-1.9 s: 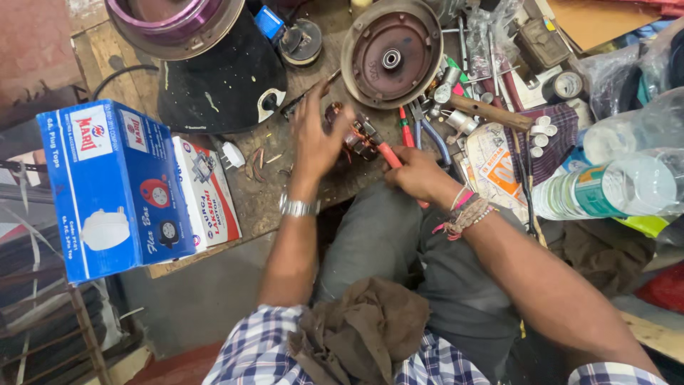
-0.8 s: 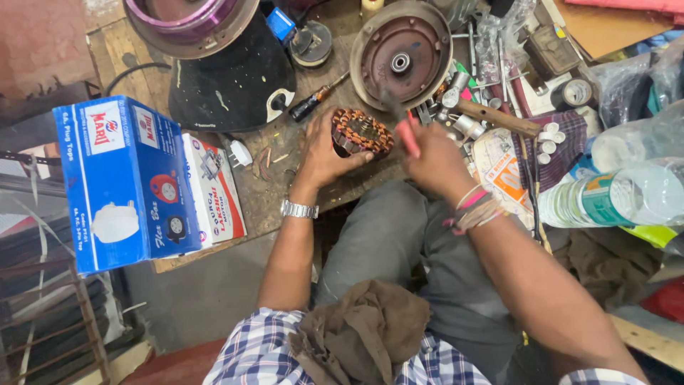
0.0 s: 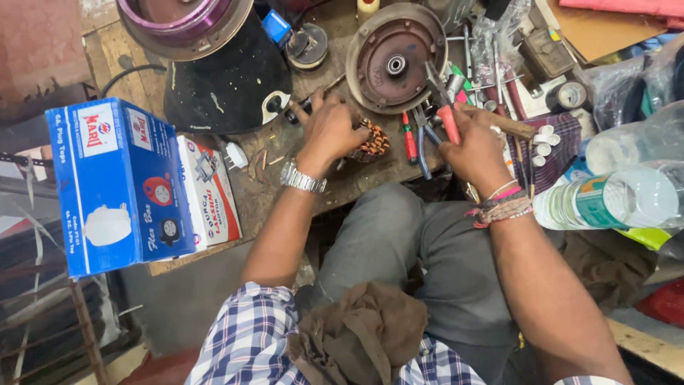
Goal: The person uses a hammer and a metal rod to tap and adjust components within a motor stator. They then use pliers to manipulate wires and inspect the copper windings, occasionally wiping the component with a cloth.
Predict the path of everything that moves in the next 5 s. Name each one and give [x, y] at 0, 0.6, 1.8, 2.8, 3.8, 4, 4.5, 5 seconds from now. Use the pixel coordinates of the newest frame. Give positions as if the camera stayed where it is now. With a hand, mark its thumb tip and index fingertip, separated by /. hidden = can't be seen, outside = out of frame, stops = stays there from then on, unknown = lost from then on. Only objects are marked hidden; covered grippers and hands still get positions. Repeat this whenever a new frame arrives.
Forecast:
red-handled pliers: [447, 111] [421, 137] [401, 150] [398, 153] [416, 151] [411, 154] [401, 149] [399, 151]
left hand: [363, 136]/[355, 122] [366, 134]/[356, 123] [368, 159]/[323, 95] [376, 168]/[328, 112] stops
right hand: [444, 146]/[451, 108] [426, 165]/[426, 126] [405, 176]/[396, 151] [410, 177]/[402, 154] [427, 176]/[414, 144] [426, 183]/[409, 147] [409, 177]/[397, 146] [404, 176]/[401, 145]

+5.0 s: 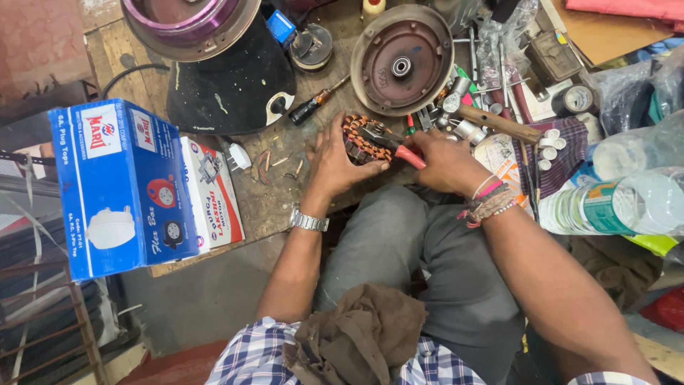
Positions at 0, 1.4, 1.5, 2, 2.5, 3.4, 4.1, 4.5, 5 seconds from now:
red-handled pliers: [406, 152] [411, 145] [410, 144] [416, 137] [413, 139] [411, 146] [407, 149] [418, 142] [459, 103]
right hand: [411, 177]/[408, 146] [425, 170]/[418, 142] [424, 170]/[417, 141] [427, 163]/[419, 140] [426, 170]/[417, 149] [425, 170]/[414, 141] [410, 171]/[405, 147] [422, 152]/[424, 138] [455, 131]/[458, 110]

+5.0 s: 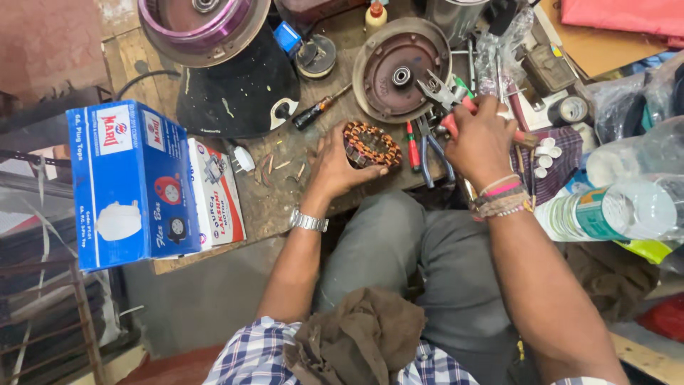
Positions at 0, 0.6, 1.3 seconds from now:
red-handled pliers: [457, 110] [497, 101] [490, 103]
left hand: [384, 172]/[343, 119] [385, 174]/[343, 120] [339, 182]/[315, 169]
right hand: [453, 137]/[456, 118] [481, 119]/[497, 106] [398, 138]/[412, 126]

